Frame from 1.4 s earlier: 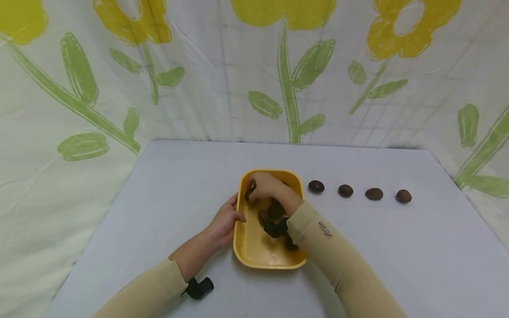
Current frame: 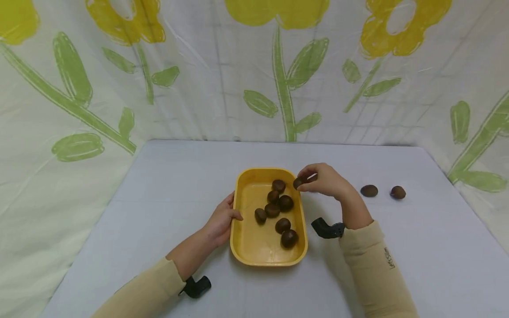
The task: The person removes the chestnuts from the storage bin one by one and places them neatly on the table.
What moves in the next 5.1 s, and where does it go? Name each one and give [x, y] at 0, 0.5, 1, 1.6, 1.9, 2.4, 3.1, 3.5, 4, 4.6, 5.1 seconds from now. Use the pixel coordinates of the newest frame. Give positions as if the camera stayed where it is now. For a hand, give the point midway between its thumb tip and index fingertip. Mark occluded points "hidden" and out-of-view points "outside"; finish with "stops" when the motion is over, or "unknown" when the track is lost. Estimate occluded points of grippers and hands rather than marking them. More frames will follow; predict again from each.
brown chestnut: [299, 183] [316, 198] [315, 209] stops
brown chestnut: [260, 216] [260, 216] [260, 216] [260, 216] [260, 216] [260, 216] [260, 216] [260, 216] [260, 214] [252, 204] [260, 200]
right hand: [295, 183] [312, 199] [311, 209] [310, 209] [312, 195] [294, 179] [259, 192] [252, 207] [253, 217] [246, 209] [254, 202]

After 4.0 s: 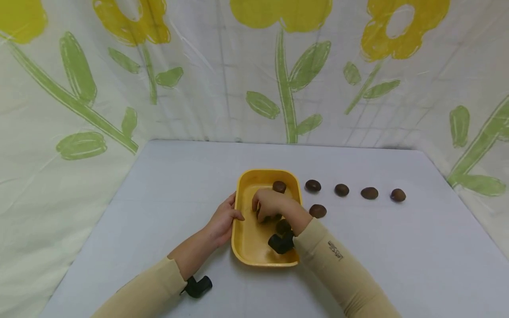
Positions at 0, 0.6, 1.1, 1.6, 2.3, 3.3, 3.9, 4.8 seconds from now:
brown chestnut: [260, 215] [252, 205] [260, 201] [272, 195] [294, 190] [342, 208] [344, 211] [345, 212]
right hand: [253, 217] [246, 210] [254, 203] [262, 195] [285, 192] [334, 205] [336, 210] [336, 203]

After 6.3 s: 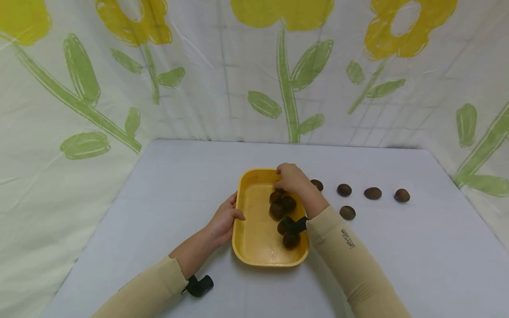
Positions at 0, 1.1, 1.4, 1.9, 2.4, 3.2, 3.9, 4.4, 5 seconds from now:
brown chestnut: [280, 187] [265, 184] [264, 185] [269, 185] [269, 192] [304, 182] [360, 196] [373, 209] [377, 214]
right hand: [272, 179] [258, 192] [255, 193] [259, 192] [262, 195] [298, 182] [353, 194] [367, 207] [371, 212]

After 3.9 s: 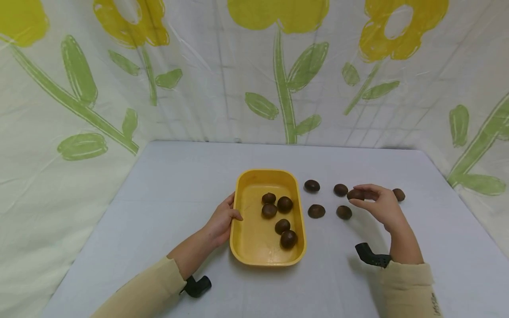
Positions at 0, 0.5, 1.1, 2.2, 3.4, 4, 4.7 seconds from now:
brown chestnut: [355, 195] [369, 208] [373, 213] stops
brown chestnut: [269, 199] [269, 199] [269, 199] [269, 199] [269, 199] [264, 198] [265, 188]
right hand: [349, 194] [363, 207] [367, 212] [371, 198] [262, 188] [256, 202] [257, 194]

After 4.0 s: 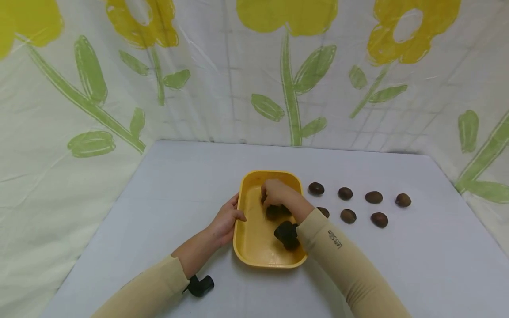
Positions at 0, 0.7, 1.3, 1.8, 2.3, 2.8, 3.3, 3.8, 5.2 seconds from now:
brown chestnut: [268, 200] [270, 190] [284, 185] [312, 186] [326, 187] [360, 189] [394, 200] [417, 216] [410, 221]
right hand: [260, 203] [261, 195] [276, 188] [305, 182] [320, 187] [353, 188] [387, 199] [410, 215] [410, 217]

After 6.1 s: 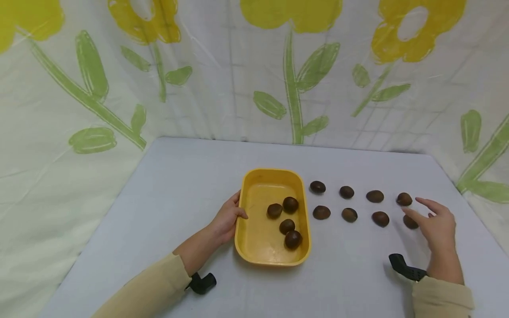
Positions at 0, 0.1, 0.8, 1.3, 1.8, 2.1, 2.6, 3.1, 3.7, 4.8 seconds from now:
brown chestnut: [274, 210] [274, 210] [274, 210] [274, 210] [274, 210] [274, 210] [273, 209] [271, 207] [272, 205] [319, 211]
right hand: [410, 203] [404, 200] [354, 183] [316, 176] [283, 180] [271, 186] [266, 206] [264, 213] [264, 208] [310, 211]

